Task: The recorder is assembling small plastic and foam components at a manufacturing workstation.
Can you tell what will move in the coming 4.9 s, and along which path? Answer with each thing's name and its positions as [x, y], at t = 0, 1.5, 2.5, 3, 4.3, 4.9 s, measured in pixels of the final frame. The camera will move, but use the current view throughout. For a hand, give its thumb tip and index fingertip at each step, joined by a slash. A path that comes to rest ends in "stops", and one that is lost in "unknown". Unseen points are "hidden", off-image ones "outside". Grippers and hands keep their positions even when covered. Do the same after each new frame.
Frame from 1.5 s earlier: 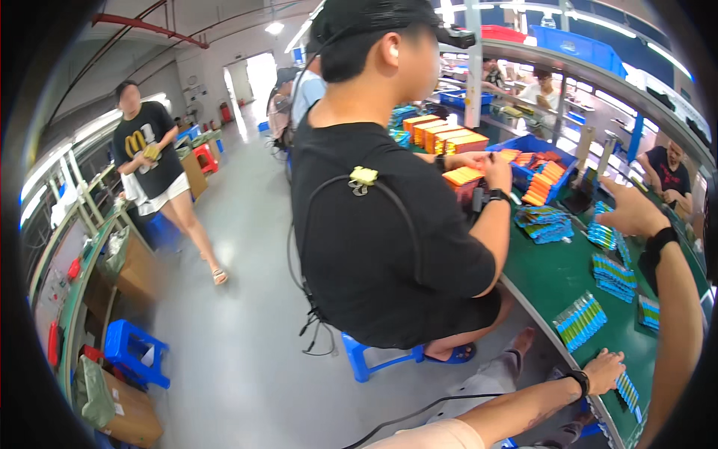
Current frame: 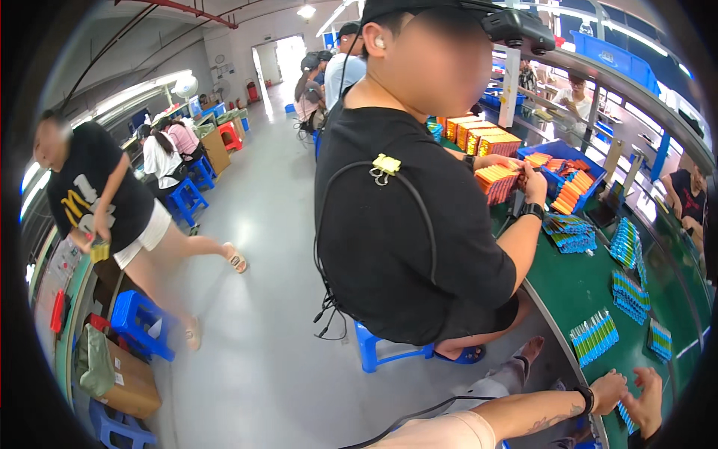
blue-green packet strip with yellow foam backs: [626, 415] [627, 402] [603, 438] [605, 437] [642, 380] [642, 380]
clear plastic backing film: hidden hidden [633, 411] [633, 411] [619, 400] [621, 388]
left hand: [609, 403]/[613, 395] [614, 399]/[624, 388] [589, 420]/[599, 416] [596, 416]/[599, 409] [623, 377]/[626, 375] [622, 374]/[621, 376]
right hand: [617, 405]/[631, 373] [627, 424]/[632, 417] outside outside [610, 411]/[626, 393] [623, 390]/[620, 399]

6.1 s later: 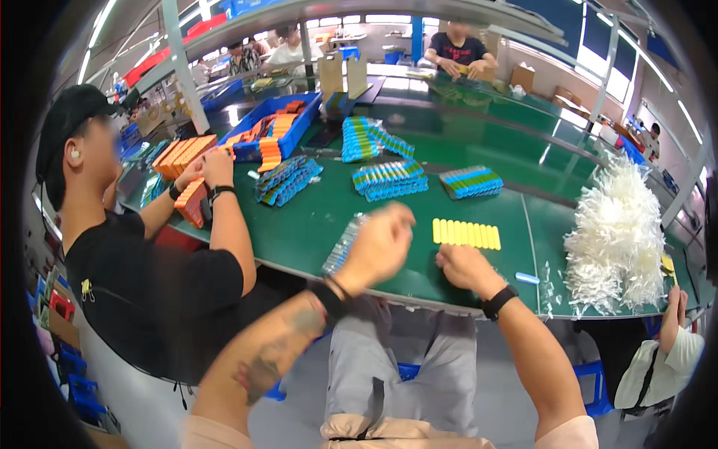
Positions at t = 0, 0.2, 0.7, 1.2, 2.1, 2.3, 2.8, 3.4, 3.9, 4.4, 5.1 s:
clear plastic backing film: [426, 264] [424, 264] [490, 256] [552, 246] hidden hidden hidden hidden hidden hidden hidden
left hand: [400, 219]/[400, 208] [423, 259]/[422, 257] [421, 262]/[420, 263] [421, 267]/[419, 267] [434, 284]/[431, 280] [436, 299]/[438, 294] [448, 314]/[446, 314] [336, 228]/[334, 230] [325, 242]/[320, 243] [329, 243]/[324, 245] [322, 238]/[316, 242]
right hand: [436, 262]/[445, 263] [426, 269]/[438, 268] [446, 251]/[454, 256] [596, 215]/[586, 227] [553, 288]/[557, 292] [558, 297]/[559, 296] [573, 326]/[572, 317] [439, 156]/[444, 164] [265, 88]/[264, 89] [239, 98]/[240, 103] [231, 137]/[233, 140]

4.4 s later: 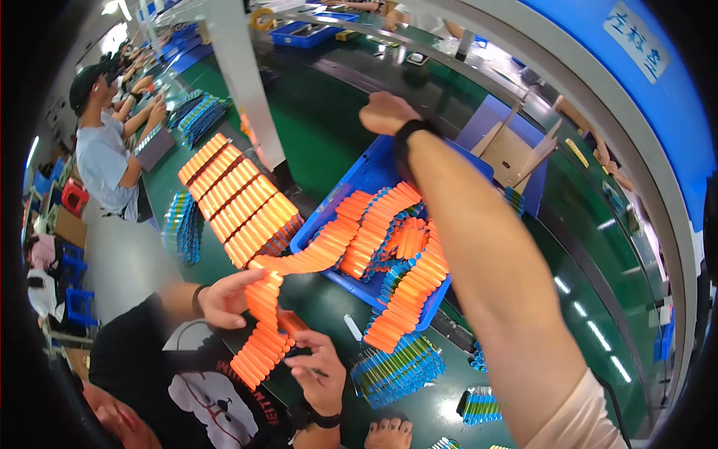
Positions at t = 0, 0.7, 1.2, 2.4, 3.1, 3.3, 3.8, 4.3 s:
left hand: [412, 431]/[405, 425] [408, 428]/[401, 426] [409, 425]/[402, 424] [380, 389]/[374, 387] [315, 345]/[312, 340] [304, 334]/[302, 330] [305, 330]/[302, 331] [353, 358]/[347, 359]
right hand: [352, 125]/[351, 127] [328, 252]/[330, 251] [437, 408]/[452, 407] [352, 205]/[352, 204] [378, 302]/[386, 303] [377, 298]/[384, 290] [378, 298]/[385, 286] [380, 293]/[388, 283]

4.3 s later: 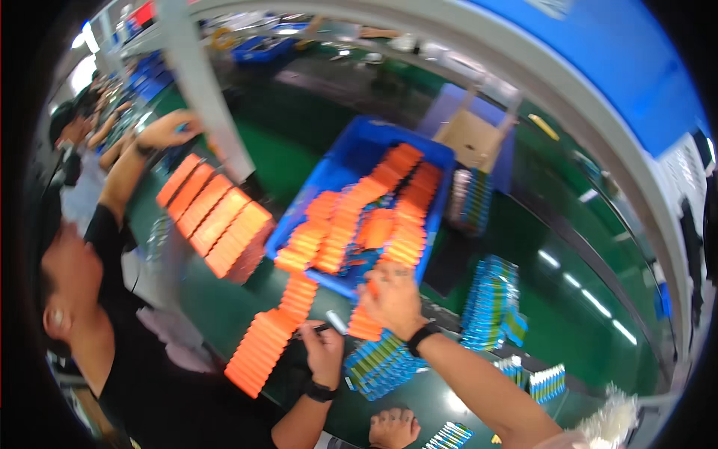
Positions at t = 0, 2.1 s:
left hand: [346, 356]/[340, 357] [173, 147]/[177, 148]
right hand: [362, 288]/[369, 277] [322, 78]/[330, 83]

